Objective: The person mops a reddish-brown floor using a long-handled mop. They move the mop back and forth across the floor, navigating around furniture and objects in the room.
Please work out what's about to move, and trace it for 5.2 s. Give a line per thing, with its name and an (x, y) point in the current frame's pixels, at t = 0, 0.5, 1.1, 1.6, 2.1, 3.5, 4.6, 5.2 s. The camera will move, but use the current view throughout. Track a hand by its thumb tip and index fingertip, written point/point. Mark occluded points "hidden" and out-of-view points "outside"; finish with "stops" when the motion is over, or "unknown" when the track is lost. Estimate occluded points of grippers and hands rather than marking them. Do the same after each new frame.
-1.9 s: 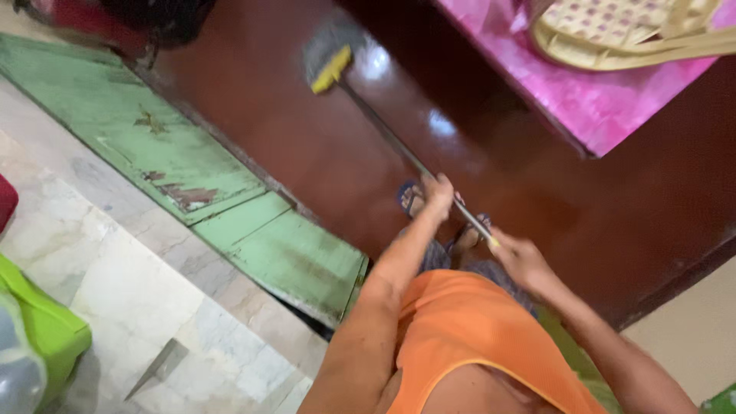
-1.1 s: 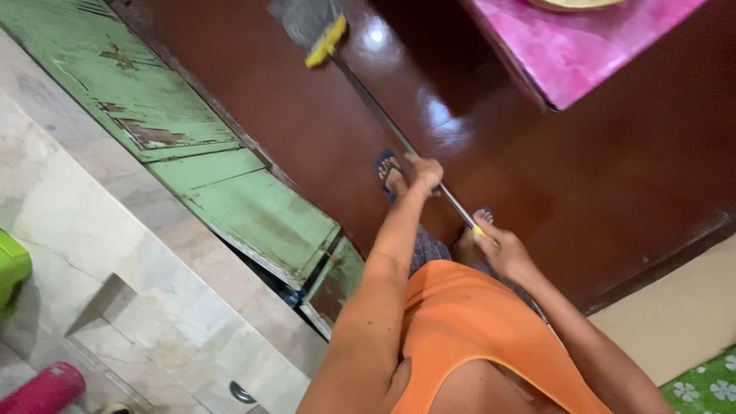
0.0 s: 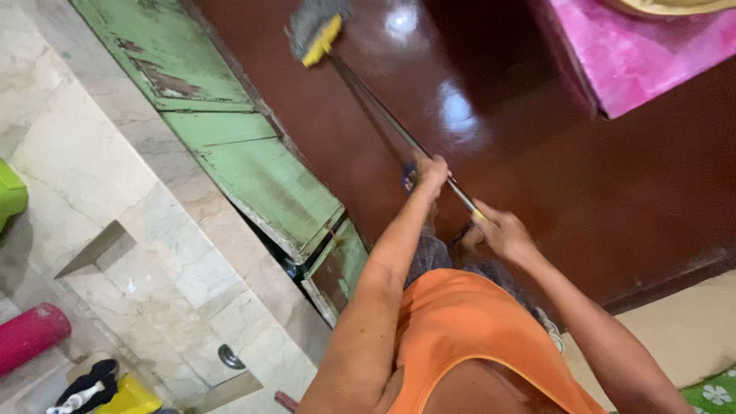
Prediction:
long-handled mop with yellow clamp and grey strings: (322, 41) (306, 43) (405, 152) (337, 121) (263, 96) (340, 150) (465, 195) (408, 193)
left hand: (438, 156)/(419, 149) (428, 151)/(403, 145) (533, 255)/(514, 256) (466, 205)/(462, 206) (401, 166)/(375, 164) (480, 211)/(455, 209) (627, 236)/(584, 237) (571, 215)/(541, 217)
right hand: (475, 219)/(474, 201) (453, 206)/(453, 189) (625, 371)/(617, 343) (527, 290)/(524, 268) (423, 205)/(423, 191) (543, 271)/(535, 250) outside (699, 276)/(680, 256)

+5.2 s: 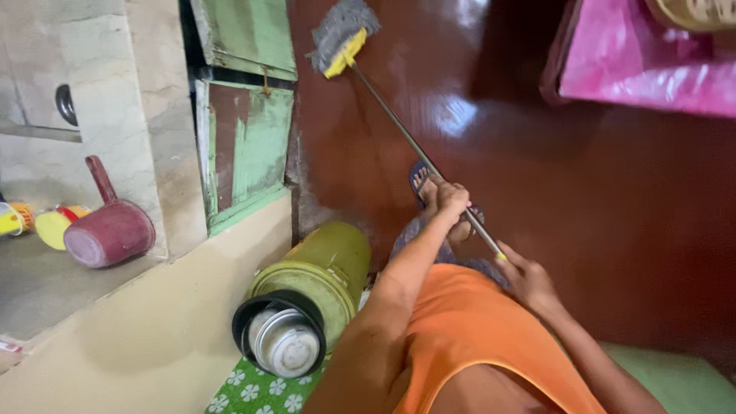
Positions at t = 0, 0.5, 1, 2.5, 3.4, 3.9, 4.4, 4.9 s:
long-handled mop with yellow clamp and grey strings: (345, 54) (293, 20) (381, 100) (364, 144) (365, 197) (323, 198) (411, 232) (365, 240)
left hand: (458, 186)/(436, 177) (420, 140)/(394, 129) (503, 208)/(470, 191) (494, 213)/(458, 211) (507, 226)/(485, 230) (470, 226)/(470, 225) (577, 266)/(559, 267) (495, 233)/(480, 240)
right hand: (500, 262)/(500, 244) (437, 179)/(440, 163) (571, 286)/(566, 264) (564, 284)/(556, 265) (619, 298)/(604, 275) (523, 275)/(514, 258) outside/(716, 330) (640, 295)/(610, 278)

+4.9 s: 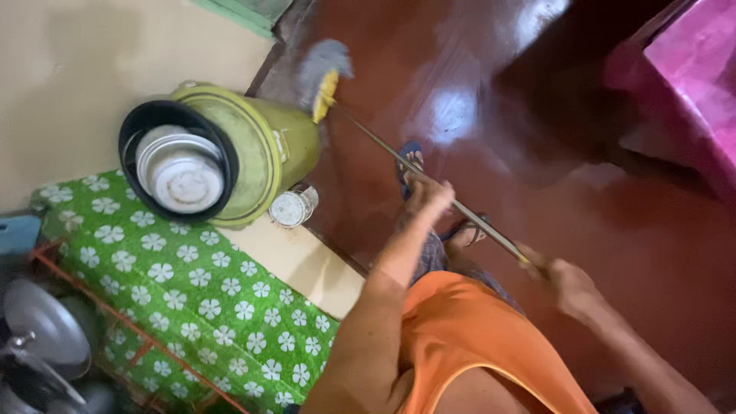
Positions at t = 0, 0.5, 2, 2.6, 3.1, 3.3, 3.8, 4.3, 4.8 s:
long-handled mop with yellow clamp and grey strings: (325, 95) (315, 65) outside outside outside outside outside outside outside
left hand: (445, 175)/(425, 178) (413, 158)/(397, 156) (420, 180)/(429, 183) (284, 249)/(281, 227) (398, 31)/(401, 7) outside (263, 98)/(273, 77) (212, 53)/(227, 35) outside
right hand: (537, 267)/(521, 246) (483, 245)/(480, 228) (424, 203)/(408, 173) (311, 220)/(310, 208) (419, 26)/(415, 17) outside (315, 100)/(318, 98) (286, 78)/(286, 76) outside

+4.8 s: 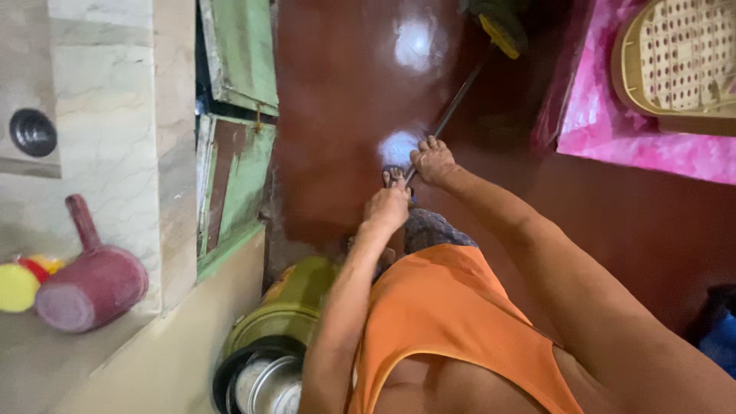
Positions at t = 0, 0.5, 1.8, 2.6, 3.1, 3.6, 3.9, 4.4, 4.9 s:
long-handled mop with yellow clamp and grey strings: (499, 37) (436, 112) (514, 170) (380, 79) outside (346, 70) (288, 144) (268, 49) outside
left hand: (407, 196)/(403, 183) (312, 313)/(313, 289) (371, 250)/(374, 233) (342, 322)/(332, 296) (393, 169)/(386, 149) (325, 319)/(313, 294) (337, 405)/(321, 383) (320, 294)/(309, 276) (318, 200)/(306, 187)
right hand: (420, 169)/(417, 157) (346, 258)/(348, 254) (410, 230)/(408, 227) (351, 261)/(347, 255) (393, 133)/(393, 123) (348, 259)/(350, 254) (345, 338)/(341, 330) (324, 242)/(320, 237) (331, 147)/(316, 147)

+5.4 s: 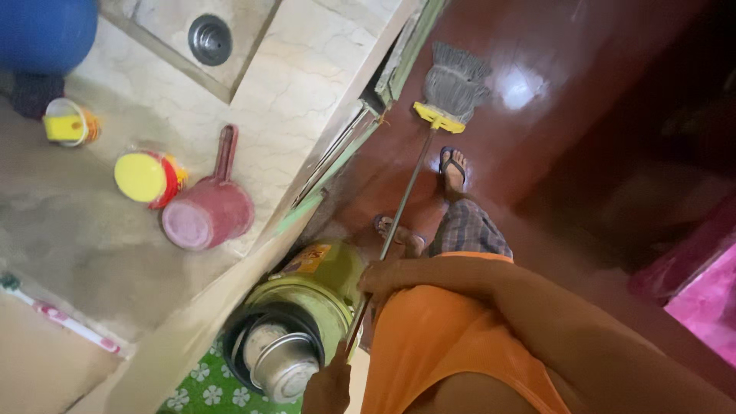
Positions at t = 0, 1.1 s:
long-handled mop with yellow clamp and grey strings: (438, 118) outside
left hand: (348, 367)/(343, 339) (472, 95)/(468, 73)
right hand: (375, 305)/(371, 288) (466, 90)/(463, 69)

